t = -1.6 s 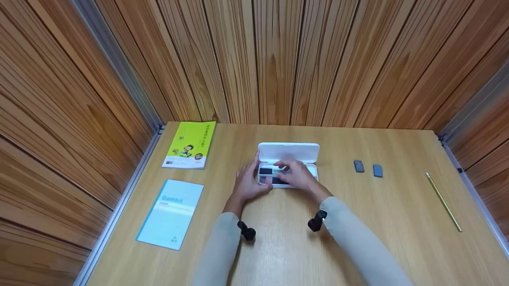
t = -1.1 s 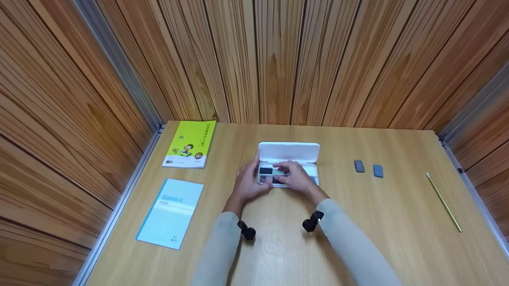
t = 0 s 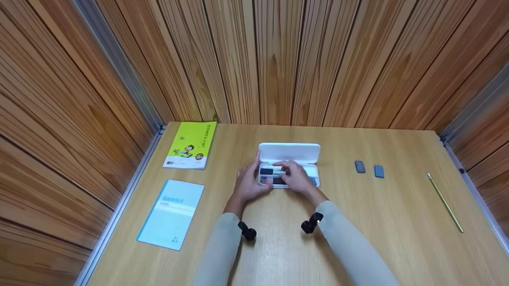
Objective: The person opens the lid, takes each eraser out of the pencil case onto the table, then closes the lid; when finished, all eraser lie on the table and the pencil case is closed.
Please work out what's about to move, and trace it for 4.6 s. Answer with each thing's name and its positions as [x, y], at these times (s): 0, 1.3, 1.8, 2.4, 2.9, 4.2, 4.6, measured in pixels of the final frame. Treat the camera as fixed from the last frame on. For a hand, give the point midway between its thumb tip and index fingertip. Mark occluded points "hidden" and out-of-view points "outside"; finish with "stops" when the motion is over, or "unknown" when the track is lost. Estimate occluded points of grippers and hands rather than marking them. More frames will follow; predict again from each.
pale green eraser: [279, 172] [289, 166] [311, 166] [338, 166] [344, 169] hidden [343, 166]
right hand: [280, 170] [292, 166] [314, 165] [341, 166] [349, 167] [326, 170] [305, 169]

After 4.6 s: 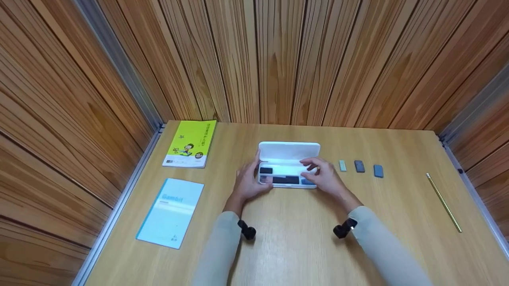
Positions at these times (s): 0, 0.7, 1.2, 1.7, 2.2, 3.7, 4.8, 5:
black eraser: [266, 170] [266, 170] [266, 170] [266, 171] [268, 169] [273, 160] [309, 161] [317, 161]
right hand: [305, 169] [274, 166] [269, 169] [268, 171] [270, 169] [277, 162] [313, 162] [321, 162]

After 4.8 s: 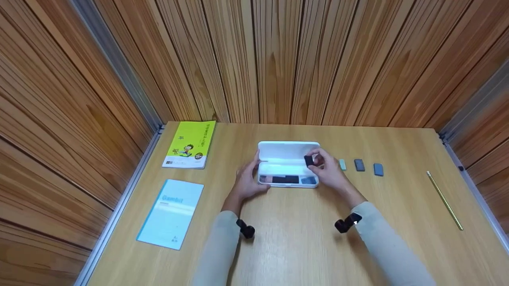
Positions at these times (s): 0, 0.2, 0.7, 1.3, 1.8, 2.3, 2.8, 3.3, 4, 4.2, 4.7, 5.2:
black eraser: [309, 160] [316, 160] [327, 161] [330, 163] stops
right hand: [312, 161] [320, 161] [332, 162] [335, 164] [334, 164] [329, 168] [318, 173] [312, 179] [310, 181] [309, 181] stops

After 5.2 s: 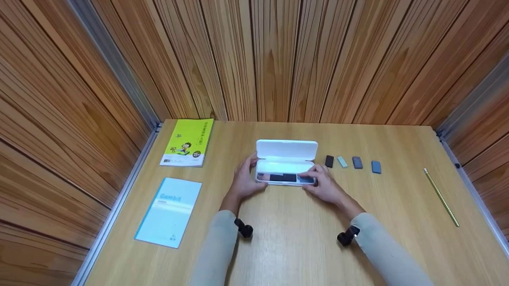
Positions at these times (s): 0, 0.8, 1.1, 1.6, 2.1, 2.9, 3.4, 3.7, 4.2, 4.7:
blue eraser: [307, 180] [310, 179] [311, 179] [312, 174] [315, 169] [344, 172] [368, 179] [376, 180] stops
right hand: [304, 181] [308, 180] [310, 179] [316, 175] [321, 170] [349, 172] [374, 178] [383, 179] stops

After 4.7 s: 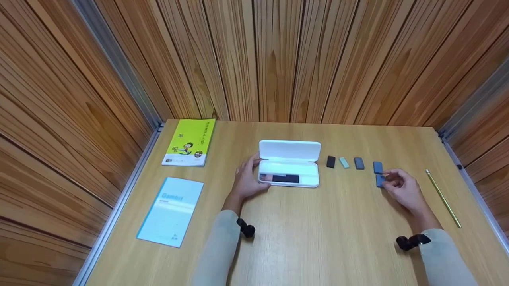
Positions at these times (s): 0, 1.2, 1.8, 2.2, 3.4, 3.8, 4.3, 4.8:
right hand: [387, 179] [346, 178] [310, 176] [299, 178] [296, 180] stops

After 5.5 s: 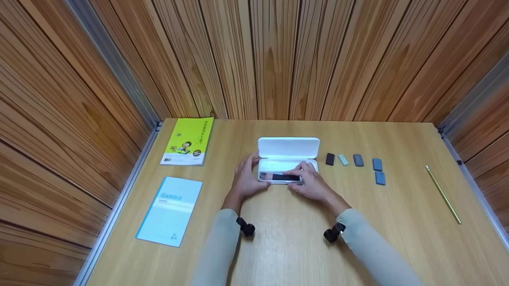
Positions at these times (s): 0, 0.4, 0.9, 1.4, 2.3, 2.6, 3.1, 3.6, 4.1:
black eraser: [293, 178] [293, 178] [293, 178] [294, 177] [296, 174] [297, 172] [307, 171] [328, 170] [356, 173]
right hand: [290, 180] [290, 181] [291, 181] [292, 180] [299, 175] [300, 174] [310, 172] [334, 171] [362, 175]

